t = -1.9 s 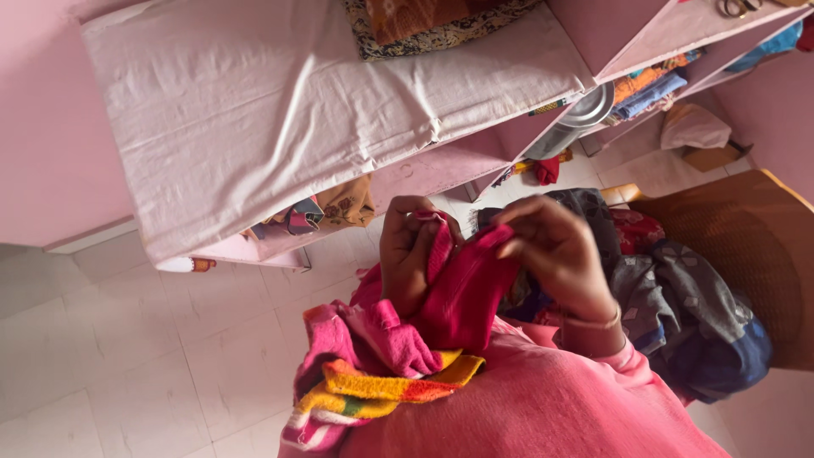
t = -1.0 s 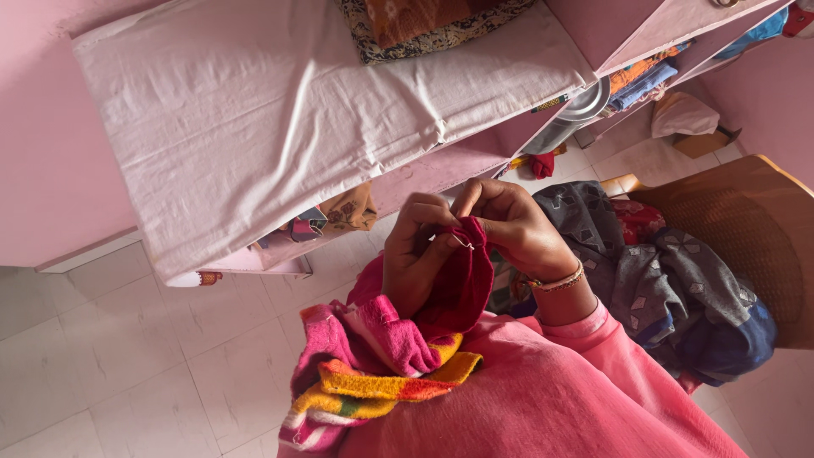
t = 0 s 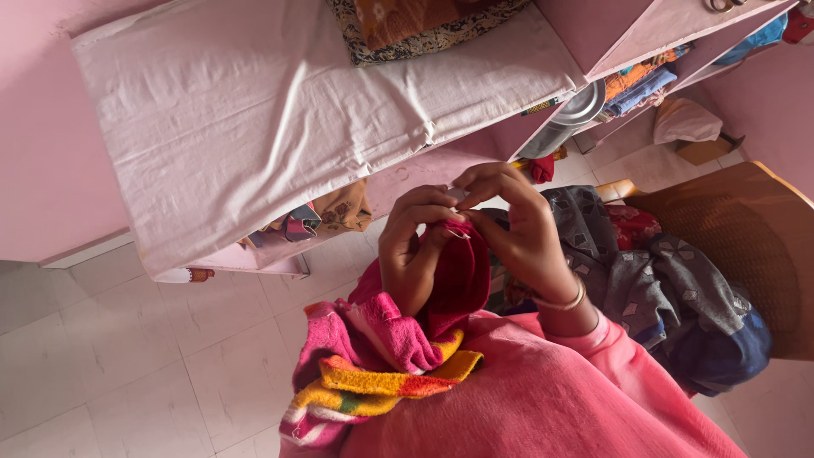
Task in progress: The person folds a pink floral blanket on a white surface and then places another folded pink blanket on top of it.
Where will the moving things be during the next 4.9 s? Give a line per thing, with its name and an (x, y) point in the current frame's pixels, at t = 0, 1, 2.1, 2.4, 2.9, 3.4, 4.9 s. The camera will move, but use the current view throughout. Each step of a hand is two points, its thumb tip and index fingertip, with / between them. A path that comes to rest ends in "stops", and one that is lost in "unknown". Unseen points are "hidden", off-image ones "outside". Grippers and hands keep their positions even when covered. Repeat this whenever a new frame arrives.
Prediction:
pink floral blanket: (404, 328) (500, 268) (398, 275) (367, 292) (316, 298) (311, 288) (391, 278)
left hand: (453, 227)/(454, 218) (451, 147)/(443, 143) (359, 249)/(350, 239) (287, 285)/(277, 279) (270, 295)/(259, 288) (228, 269)/(225, 258) (375, 259)/(368, 254)
right hand: (464, 221)/(467, 213) (507, 155)/(500, 147) (426, 282)/(430, 272) (399, 339)/(391, 336) (348, 295)/(347, 281) (380, 287)/(373, 275) (407, 306)/(407, 291)

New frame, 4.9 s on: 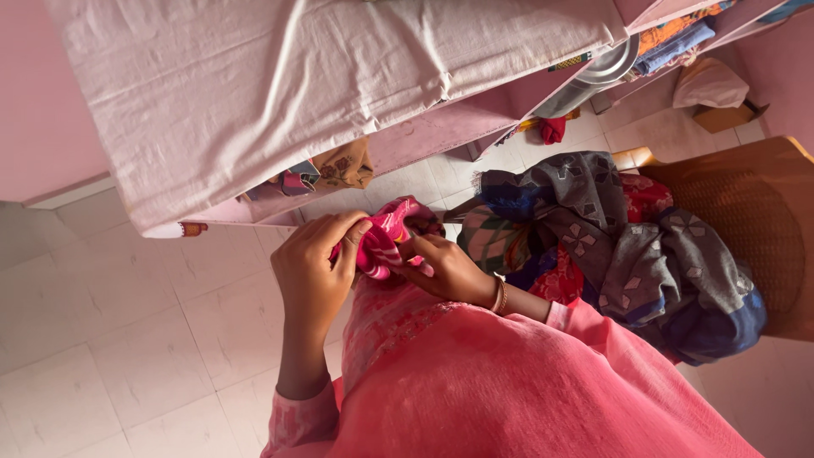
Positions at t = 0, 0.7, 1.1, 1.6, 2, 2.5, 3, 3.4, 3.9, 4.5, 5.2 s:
pink floral blanket: (385, 242) (402, 253) (395, 244) (372, 241) (396, 249) (369, 244) (352, 262) (350, 247) (355, 236) (434, 245) (417, 255)
left hand: (368, 221)/(360, 215) (387, 245)/(381, 239) (326, 247)/(318, 241) (418, 251)/(402, 220) (385, 227)/(383, 219) (339, 235)/(334, 224) (324, 256)/(325, 248) (281, 239)/(275, 229) (409, 259)/(405, 233) (426, 227)/(421, 216) (402, 265)/(395, 253)
right hand: (401, 271)/(403, 256) (422, 233)/(413, 231) (465, 194)/(458, 188) (422, 237)/(412, 220) (434, 203)/(437, 193) (396, 267)/(392, 254) (377, 235)/(371, 237) (426, 206)/(415, 201) (407, 248)/(401, 233) (454, 225)/(452, 213) (449, 248)/(450, 235)

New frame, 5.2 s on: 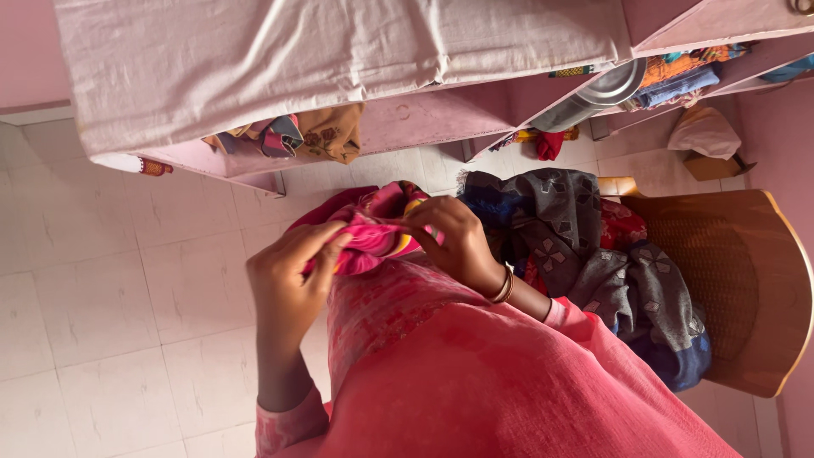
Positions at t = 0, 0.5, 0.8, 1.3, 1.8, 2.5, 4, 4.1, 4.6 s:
pink floral blanket: (369, 232) (318, 234) (288, 233) (267, 243) (269, 225) (335, 205) (338, 239) (332, 243) (298, 226)
left hand: (347, 236)/(342, 223) (260, 244)/(252, 230) (237, 262)/(232, 249) (250, 294)/(247, 280) (202, 210)/(199, 200) (346, 230)/(341, 216) (347, 284)/(336, 270) (342, 289)/(331, 273) (235, 223)/(231, 212)
right hand: (408, 232)/(410, 219) (357, 295)/(350, 278) (345, 257)/(338, 249) (317, 254)/(308, 255) (359, 211)/(353, 198) (365, 213)/(362, 197) (373, 238)/(369, 240) (367, 245)/(366, 248) (370, 212)/(363, 203)

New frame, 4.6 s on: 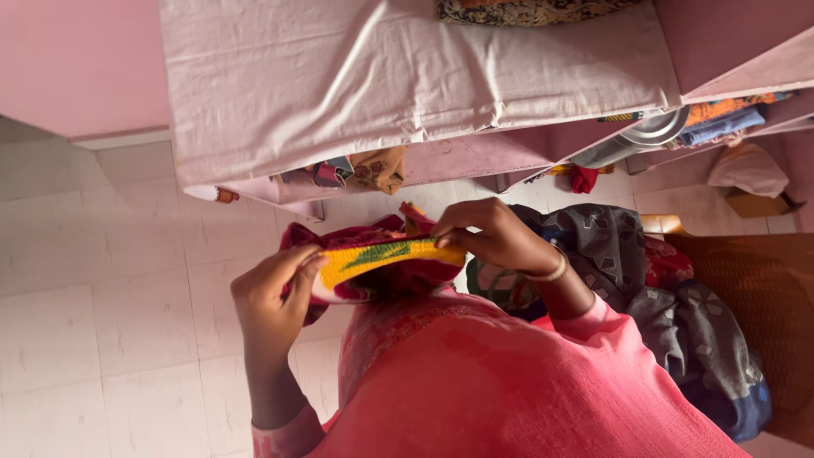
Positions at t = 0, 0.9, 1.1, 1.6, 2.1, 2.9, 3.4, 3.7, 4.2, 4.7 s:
pink floral blanket: (375, 261) (425, 254) (428, 252) (437, 250) (443, 271) (390, 282) (343, 255) (320, 247) (342, 231) (349, 244)
left hand: (320, 258)/(316, 247) (418, 248)/(421, 233) (421, 247)/(427, 230) (418, 257)/(416, 245) (438, 304)/(445, 291) (364, 314)/(367, 300) (309, 255)/(309, 240) (271, 237)/(267, 224) (188, 193)/(192, 191) (210, 201)/(215, 202)
right hand: (440, 249)/(434, 240) (435, 248)/(430, 233) (442, 253)/(446, 229) (454, 299)/(458, 285) (492, 263)/(483, 264) (496, 326)/(482, 319) (427, 292)/(423, 274) (430, 253)/(421, 239) (518, 209)/(512, 204) (508, 241)/(501, 243)

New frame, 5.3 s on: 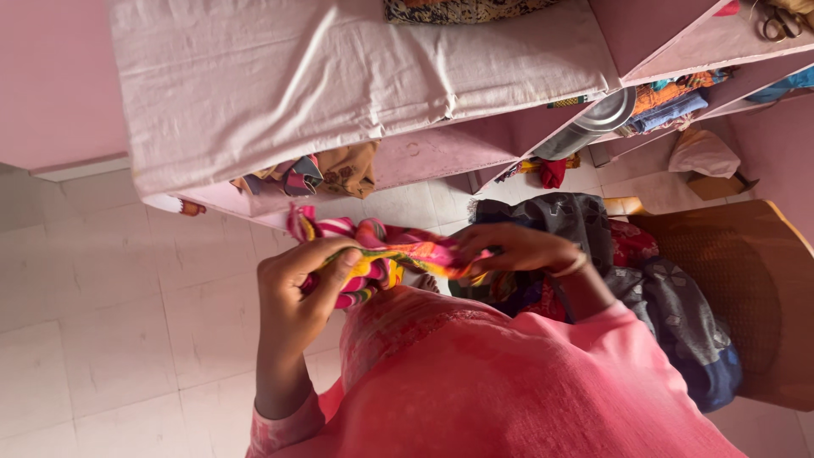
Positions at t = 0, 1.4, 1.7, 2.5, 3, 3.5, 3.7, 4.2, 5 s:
pink floral blanket: (375, 257) (439, 267) (440, 270) (468, 257) (450, 245) (443, 255) (441, 243) (455, 219) (477, 235)
left hand: (352, 252)/(353, 243) (378, 240)/(372, 235) (402, 258)/(395, 230) (456, 239)/(463, 225) (433, 223)/(431, 217) (345, 201)/(342, 198) (356, 200)/(349, 197) (370, 195)/(363, 192) (392, 197)/(390, 194)
right hand: (475, 263)/(459, 257) (506, 240)/(499, 229) (486, 250)/(481, 246) (494, 257)/(500, 242) (528, 221)/(525, 208) (563, 279)/(555, 269) (568, 248)/(560, 241) (651, 153)/(635, 154) (692, 243)/(677, 238)

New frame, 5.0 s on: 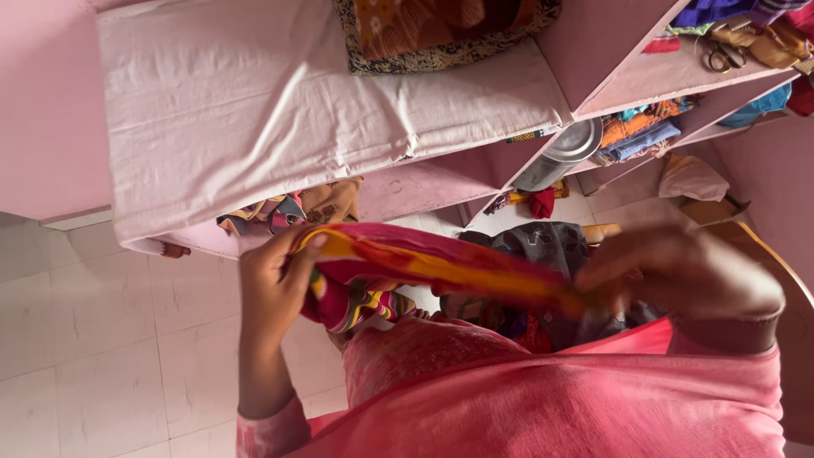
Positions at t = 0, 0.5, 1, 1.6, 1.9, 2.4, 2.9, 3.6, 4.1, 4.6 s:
pink floral blanket: (401, 270) (421, 268) (365, 258) (326, 271) (324, 263) (319, 255) (311, 235) (315, 250) (308, 254) (292, 243)
left hand: (322, 236)/(324, 233) (389, 184)/(382, 174) (322, 201)/(322, 195) (316, 240)/(317, 205) (308, 239)/(319, 203) (294, 214)/(302, 214) (241, 194)/(249, 197) (303, 226)/(314, 213) (293, 225)/(304, 220) (224, 212)/(236, 209)
right hand: (606, 269)/(587, 266) (508, 270)/(492, 257) (404, 256)/(394, 242) (336, 270)/(324, 263) (347, 262)/(334, 260) (348, 251)/(334, 245) (361, 255)/(356, 248) (292, 219)/(303, 215) (291, 223)/(304, 212) (314, 303)/(323, 291)

